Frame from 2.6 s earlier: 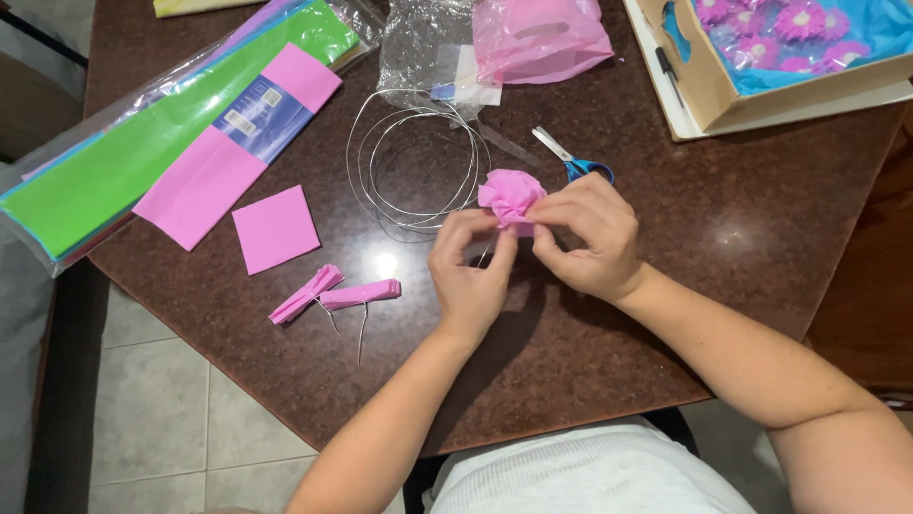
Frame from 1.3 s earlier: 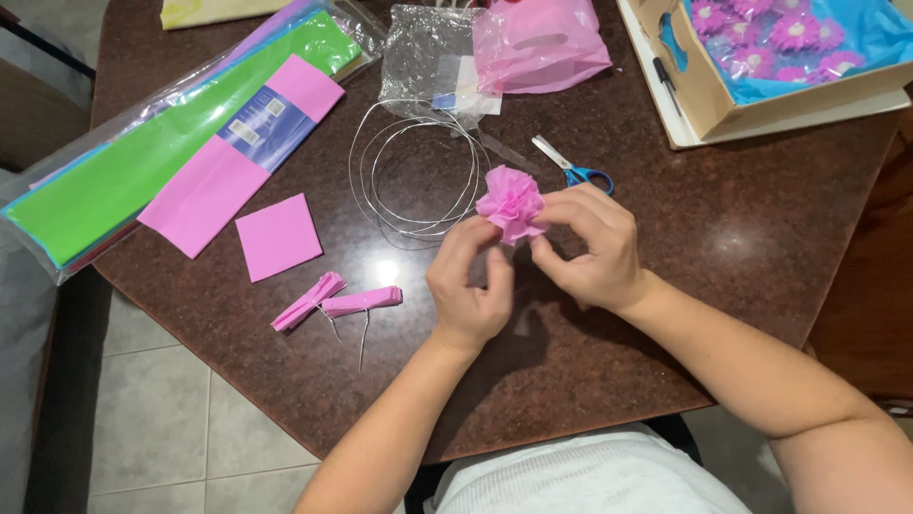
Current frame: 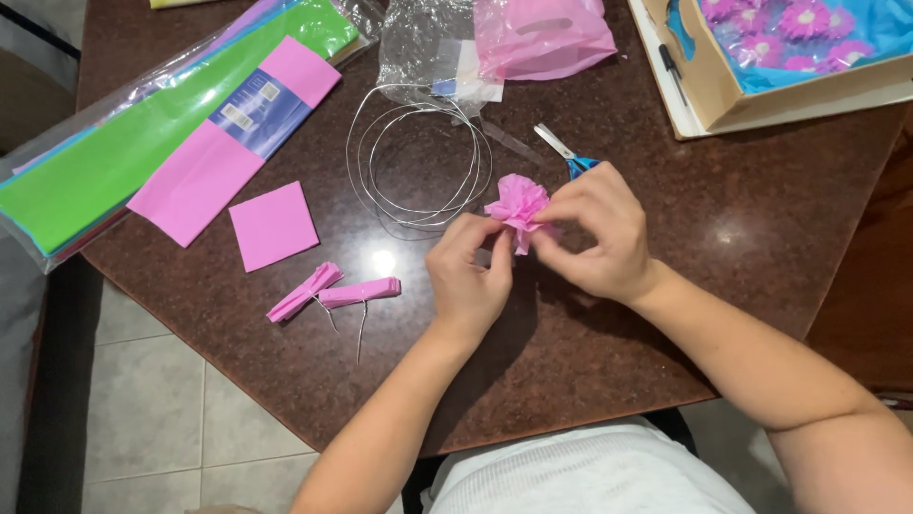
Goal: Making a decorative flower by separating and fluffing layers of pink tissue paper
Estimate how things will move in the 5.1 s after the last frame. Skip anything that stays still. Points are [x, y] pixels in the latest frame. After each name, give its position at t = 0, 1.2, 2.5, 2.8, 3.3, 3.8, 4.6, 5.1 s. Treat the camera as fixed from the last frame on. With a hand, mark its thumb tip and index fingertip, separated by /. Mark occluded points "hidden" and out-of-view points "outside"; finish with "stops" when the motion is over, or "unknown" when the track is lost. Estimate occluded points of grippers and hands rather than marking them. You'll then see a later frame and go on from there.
pink tissue paper flower with wire stem: [518, 208] [503, 201] [544, 268] [547, 243] [565, 241] [574, 203] [564, 204] [555, 206]
left hand: [508, 228]/[511, 227] [509, 217]/[504, 210] [551, 267]/[547, 252] [535, 246]/[518, 233] [529, 250]/[528, 235] [520, 246]/[518, 244] [530, 242]/[527, 241] [530, 234]/[532, 237]
right hand: [527, 225]/[531, 219] [528, 223]/[526, 224] [538, 268]/[538, 254] [536, 245]/[527, 222] [557, 243]/[559, 228] [556, 213]/[573, 193] [556, 203]/[566, 188] [550, 202]/[566, 207]

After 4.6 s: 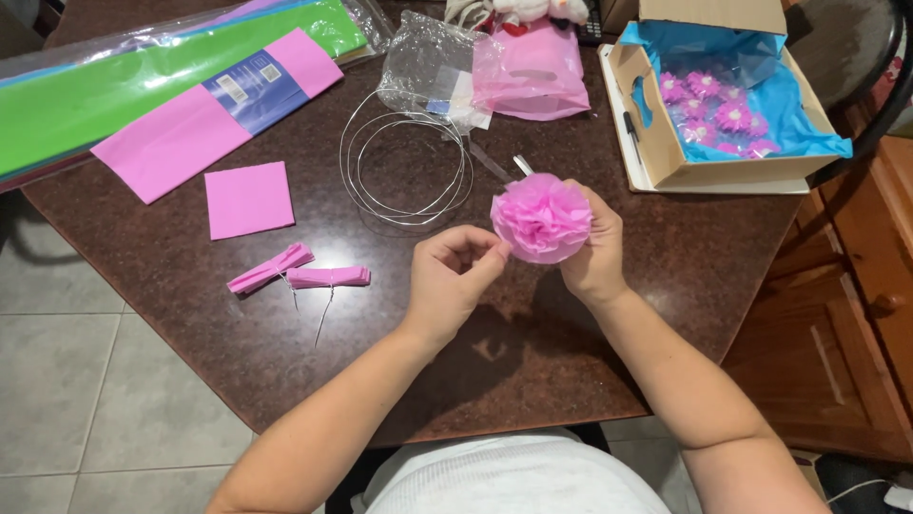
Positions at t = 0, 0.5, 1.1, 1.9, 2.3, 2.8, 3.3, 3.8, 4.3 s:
pink tissue paper flower with wire stem: [542, 218] [535, 217] [537, 197] [526, 268] [530, 259] [534, 233] [533, 241] [530, 234] [536, 219]
left hand: [509, 245]/[507, 244] [509, 240]/[510, 244] [506, 232]/[503, 211] [537, 277]/[525, 270] [543, 279]/[528, 250] [520, 256]/[515, 250] [515, 249]/[507, 257] [515, 252]/[504, 260] [510, 254]/[513, 260]
right hand: [533, 218]/[544, 206] [532, 212]/[545, 218] [531, 219]/[542, 215] [521, 276]/[522, 258] [524, 263]/[523, 237] [526, 233]/[529, 223] [527, 240]/[530, 242] [528, 233]/[538, 237] [534, 232]/[542, 237]

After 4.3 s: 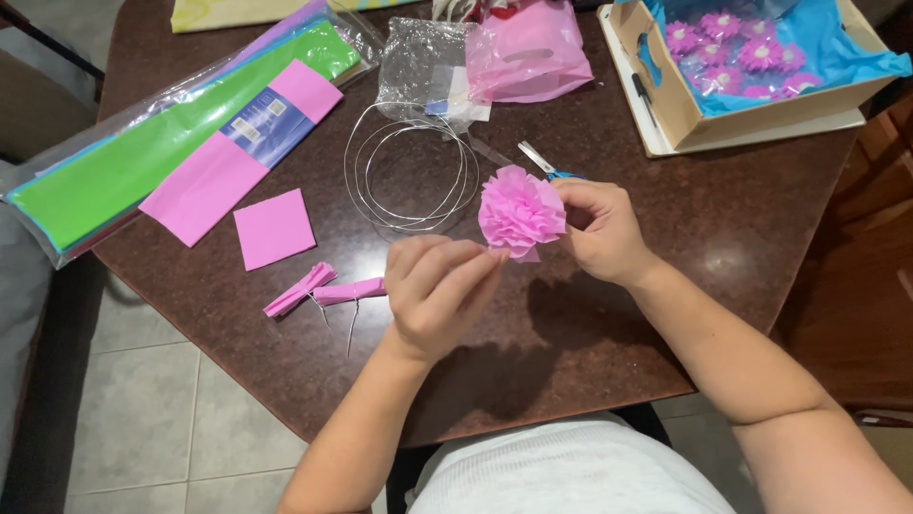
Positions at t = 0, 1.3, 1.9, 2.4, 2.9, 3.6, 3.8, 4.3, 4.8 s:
left hand: [494, 253]/[497, 258] [499, 247]/[494, 251] [507, 247]/[505, 251] [525, 253]/[511, 252] [502, 242]/[497, 242] [496, 249]/[499, 240] [500, 245]/[493, 240] [513, 261]/[508, 248] [502, 248]/[510, 243]

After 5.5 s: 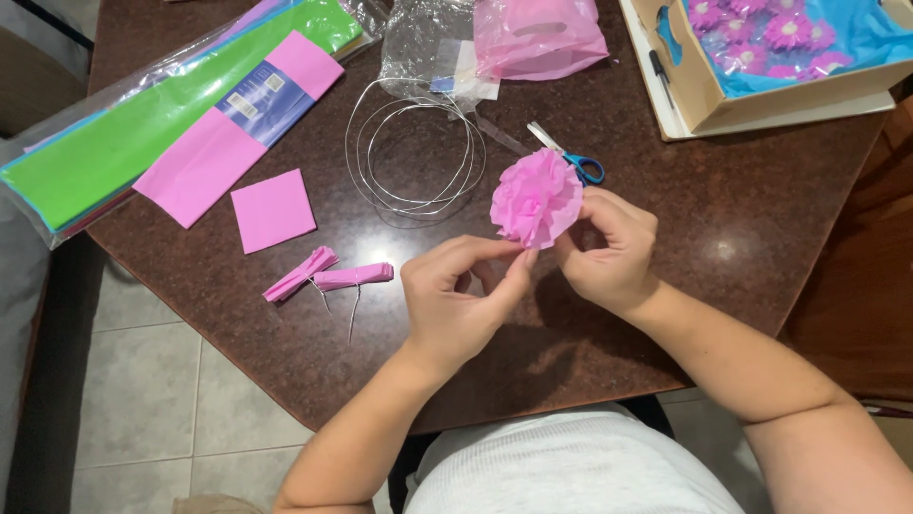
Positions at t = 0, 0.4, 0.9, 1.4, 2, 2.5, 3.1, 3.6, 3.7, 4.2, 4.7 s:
pink tissue paper flower with wire stem: [536, 198] [527, 200] [529, 209] [517, 207] [519, 220] [530, 219] [528, 253] [527, 256] [527, 251] [519, 258] [503, 246]
left hand: [532, 255]/[523, 246] [512, 244]/[516, 245] [482, 250]/[477, 239] [505, 252]/[511, 248] [531, 263]/[529, 267] [493, 283]/[456, 258] [532, 256]/[519, 250] [537, 264]/[519, 250] [538, 262]/[518, 244] [532, 260]/[519, 246] [516, 250]/[506, 238]
right hand: [539, 213]/[553, 223] [537, 215]/[550, 225] [529, 218]/[533, 201] [519, 225]/[530, 219] [522, 236]/[557, 255] [527, 232]/[563, 245] [521, 246]/[543, 251] [514, 238]/[539, 246] [519, 238]/[541, 242] [515, 239]/[536, 243] [513, 239]/[527, 235]

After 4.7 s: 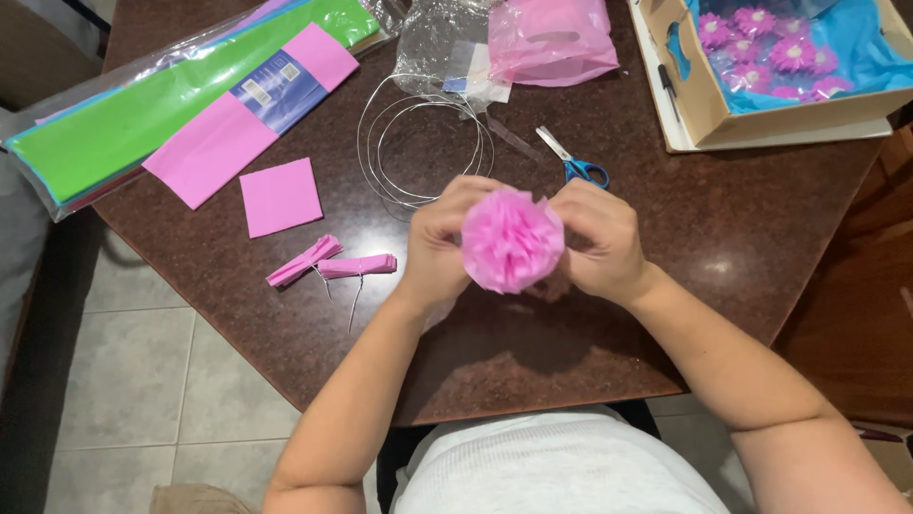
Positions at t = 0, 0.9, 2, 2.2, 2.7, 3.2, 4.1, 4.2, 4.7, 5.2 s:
pink tissue paper flower with wire stem: [512, 241] [499, 215] [507, 233] [509, 238] [531, 176] [560, 127] [553, 173] [528, 183] [529, 239] [473, 197]
left hand: [525, 245]/[516, 233] [504, 225]/[489, 229] [517, 231]/[508, 227] [518, 240]/[510, 232] [493, 215]/[490, 198] [540, 287]/[534, 281] [550, 246]/[551, 226] [536, 227]/[535, 201] [531, 242]/[524, 237] [476, 213]/[485, 229]
right hand: [522, 235]/[536, 233] [528, 204]/[542, 203] [528, 222]/[524, 208] [509, 246]/[517, 244] [573, 170]/[565, 182] [604, 141]/[596, 137] [554, 198]/[557, 187] [537, 204]/[541, 192] [523, 240]/[526, 238] [512, 228]/[510, 215]

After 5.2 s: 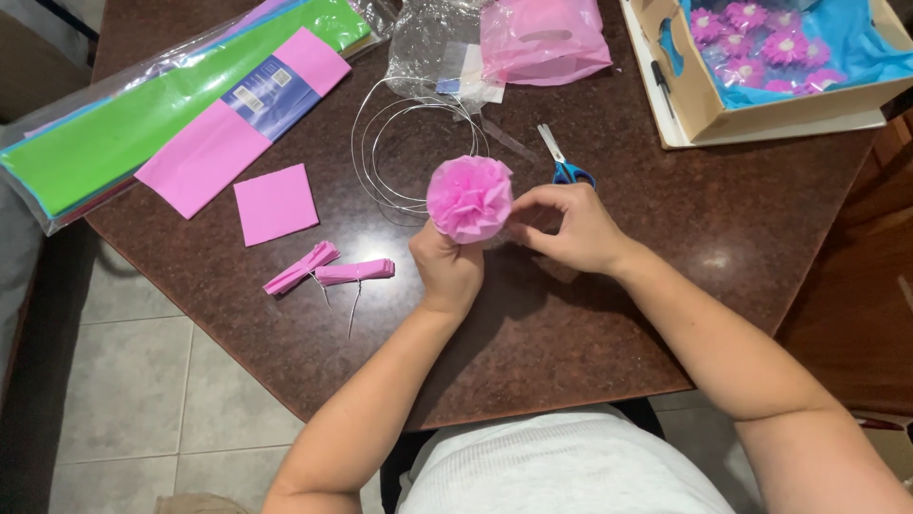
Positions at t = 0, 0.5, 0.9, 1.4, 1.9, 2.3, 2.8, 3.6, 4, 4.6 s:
pink tissue paper flower with wire stem: [469, 198] [463, 205] [557, 116] [593, 132] stops
pleated pink tissue bundle tied with wire: [357, 271] [357, 271] [357, 271] [357, 271] [432, 276] [530, 236] [526, 238] [509, 243] [491, 277] [492, 257]
left hand: [472, 214]/[482, 230] [488, 208]/[499, 236] [540, 257]/[531, 224] [347, 294]/[346, 283] [445, 279]/[443, 266] [539, 241]/[527, 221] [514, 233]/[513, 226] [519, 241]/[506, 216] [503, 226]/[500, 217] [471, 204]/[485, 203]
right hand: [509, 229]/[507, 215] [494, 247]/[494, 241] [566, 150]/[569, 150] [628, 166]/[625, 153] [605, 229]/[603, 218] [538, 234]/[540, 218] [544, 234]/[546, 228] [537, 274]/[528, 262] [540, 231]/[521, 221] [515, 241]/[485, 243]

